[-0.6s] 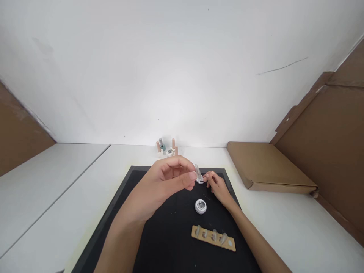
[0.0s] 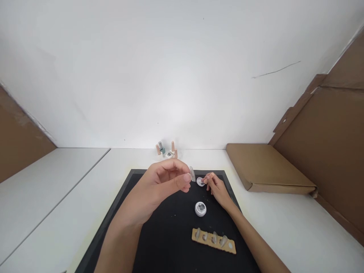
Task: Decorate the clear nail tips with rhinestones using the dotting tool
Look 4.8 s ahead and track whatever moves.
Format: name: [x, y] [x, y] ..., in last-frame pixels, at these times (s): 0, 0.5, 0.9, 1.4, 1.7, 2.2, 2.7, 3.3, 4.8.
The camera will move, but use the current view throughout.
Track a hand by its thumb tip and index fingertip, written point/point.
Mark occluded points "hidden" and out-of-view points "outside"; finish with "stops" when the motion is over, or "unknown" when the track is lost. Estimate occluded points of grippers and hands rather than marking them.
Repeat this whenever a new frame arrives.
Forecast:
clear nail tip: [192, 174] [192, 174] [191, 176] [195, 190] [199, 195] [200, 194] [202, 202] [198, 202] [203, 208]
peach-handled nail brush: hidden hidden [213, 175] [259, 178] [263, 191] [270, 206] [257, 220] [273, 228] [264, 245]
left hand: [207, 174]/[204, 182] [207, 173]/[204, 182] [208, 174]/[204, 183] [219, 189]/[213, 195] [222, 196]/[216, 202] [220, 193]/[220, 206] [223, 204]/[224, 215] [221, 198]/[221, 210] [226, 207]/[223, 220]

